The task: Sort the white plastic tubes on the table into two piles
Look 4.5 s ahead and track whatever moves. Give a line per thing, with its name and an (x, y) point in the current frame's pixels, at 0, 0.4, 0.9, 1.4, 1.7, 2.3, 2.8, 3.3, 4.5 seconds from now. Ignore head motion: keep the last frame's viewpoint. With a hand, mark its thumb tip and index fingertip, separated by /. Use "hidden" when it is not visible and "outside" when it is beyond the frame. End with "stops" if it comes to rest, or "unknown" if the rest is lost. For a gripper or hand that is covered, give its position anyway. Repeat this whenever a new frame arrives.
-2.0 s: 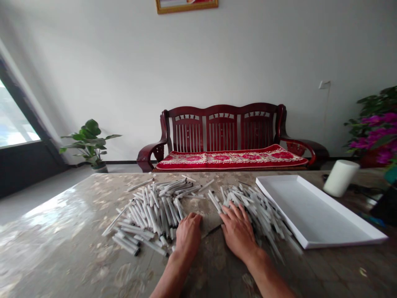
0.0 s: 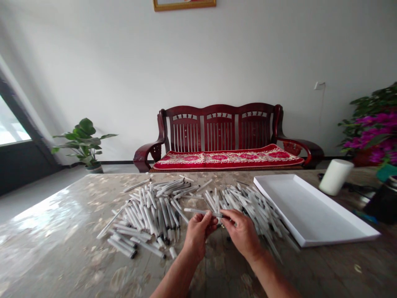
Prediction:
white plastic tube: (201, 212) (201, 212) (200, 211) (200, 212) (201, 214) (201, 213) (200, 212) (199, 201) hidden
left hand: (214, 210)/(211, 217) (214, 211)/(211, 215) (214, 211)/(211, 213) (213, 211)/(210, 214) (214, 209)/(212, 218) (213, 209)/(210, 216) (213, 209)/(210, 216) (201, 209)/(203, 214) (186, 213)/(186, 211)
right hand: (224, 216)/(219, 211) (224, 215)/(221, 216) (225, 212)/(222, 215) (223, 213)/(221, 222) (226, 216)/(221, 215) (224, 215)/(221, 218) (226, 215)/(223, 216) (240, 205)/(240, 204) (195, 263)/(192, 238)

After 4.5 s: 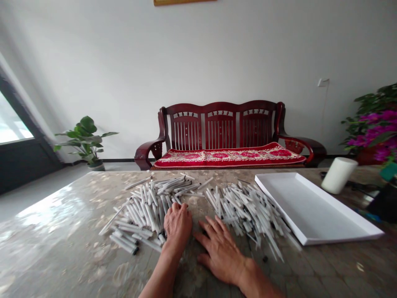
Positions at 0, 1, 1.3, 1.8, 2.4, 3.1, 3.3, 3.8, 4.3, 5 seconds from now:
white plastic tube: hidden (205, 202) (228, 215) (227, 214) (198, 207) (207, 210) stops
left hand: (187, 211)/(187, 208) (203, 212)/(205, 209) (217, 223)/(223, 223) (220, 216)/(222, 226) (204, 202)/(202, 205) (208, 206)/(205, 209) stops
right hand: (196, 259)/(193, 236) (227, 209)/(222, 208) (237, 200)/(235, 205) (236, 201)/(234, 208) (225, 255)/(221, 256) (226, 211)/(227, 223) (223, 214)/(226, 224) (224, 213)/(224, 217) (225, 211)/(225, 221) (226, 210)/(223, 216)

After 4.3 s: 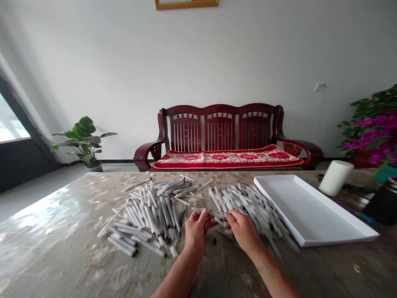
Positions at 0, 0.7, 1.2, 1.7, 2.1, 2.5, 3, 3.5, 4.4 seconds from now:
white plastic tube: (208, 213) (207, 212) (202, 211) (188, 207) hidden hidden hidden hidden hidden
white plastic tube: hidden hidden hidden hidden hidden hidden (190, 205) (202, 207) (207, 211)
left hand: (209, 209)/(206, 212) (209, 208)/(206, 212) (204, 206)/(200, 213) (191, 200)/(190, 206) (190, 209)/(191, 204) (181, 218)/(181, 215) (188, 215)/(190, 209) (212, 208)/(208, 213) (213, 209)/(210, 214)
right hand: (225, 213)/(224, 223) (225, 212)/(223, 218) (228, 217)/(224, 214) (245, 206)/(245, 212) (219, 229)/(218, 225) (208, 231)/(201, 228) (219, 223)/(211, 219) (222, 215)/(221, 227) (227, 211)/(224, 221)

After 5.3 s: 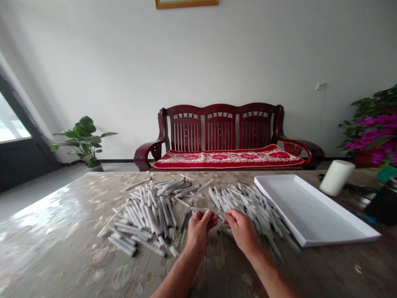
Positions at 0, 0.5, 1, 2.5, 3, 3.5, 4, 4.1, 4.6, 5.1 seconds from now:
bunch of white plastic tubes: hidden hidden (176, 186) (175, 186) (177, 199) (180, 208) stops
left hand: (212, 209)/(209, 215) (212, 207)/(208, 214) (208, 205)/(204, 211) (192, 188)/(182, 175) (197, 202)/(192, 193) (201, 209)/(201, 200) (199, 206)/(206, 200) (200, 206)/(206, 200) (207, 209)/(210, 193) (206, 196)/(207, 199)
right hand: (225, 213)/(221, 218) (226, 214)/(221, 215) (229, 213)/(227, 216) (210, 233)/(205, 227) (209, 230)/(206, 224) (211, 221)/(209, 215) (213, 205)/(210, 204) (213, 202)/(211, 199) (230, 195)/(228, 195) (223, 202)/(222, 208)

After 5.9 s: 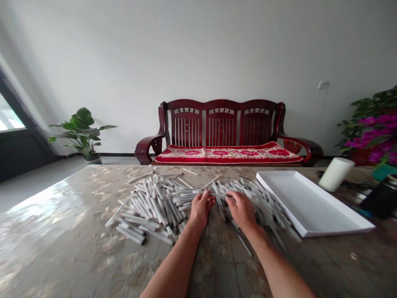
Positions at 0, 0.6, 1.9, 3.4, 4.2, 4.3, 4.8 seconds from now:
white plastic tube: (207, 195) (204, 193) (209, 197) (223, 202) (225, 204) (225, 203) (219, 196)
left hand: (209, 189)/(207, 193) (204, 188)/(203, 193) (201, 186)/(203, 191) (219, 205)/(221, 205) (221, 207)/(223, 207) (221, 206)/(222, 207) (216, 195)/(217, 193)
right hand: (228, 197)/(225, 195) (241, 196)/(238, 200) (221, 205)/(219, 213) (235, 197)/(233, 207) (234, 199)/(236, 210) (233, 199)/(236, 210) (236, 196)/(234, 202)

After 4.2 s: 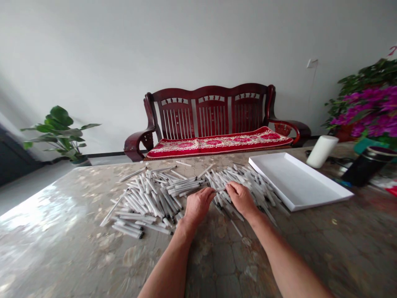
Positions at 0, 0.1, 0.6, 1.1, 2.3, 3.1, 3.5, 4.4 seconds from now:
white plastic tube: (219, 190) (219, 190) (213, 184) (213, 186) (213, 189) (212, 188) (209, 187) hidden
left hand: (215, 194)/(217, 193) (215, 194)/(216, 194) (209, 184)/(210, 181) (207, 182)/(208, 184) (204, 181)/(205, 185) (204, 182)/(204, 186) (201, 181)/(200, 188) (191, 188)/(193, 181)
right hand: (227, 185)/(229, 195) (226, 185)/(229, 195) (229, 182)/(227, 188) (225, 186)/(225, 194) (225, 185)/(223, 193) (223, 188)/(221, 192) (225, 190)/(223, 186) (221, 193)/(218, 187)

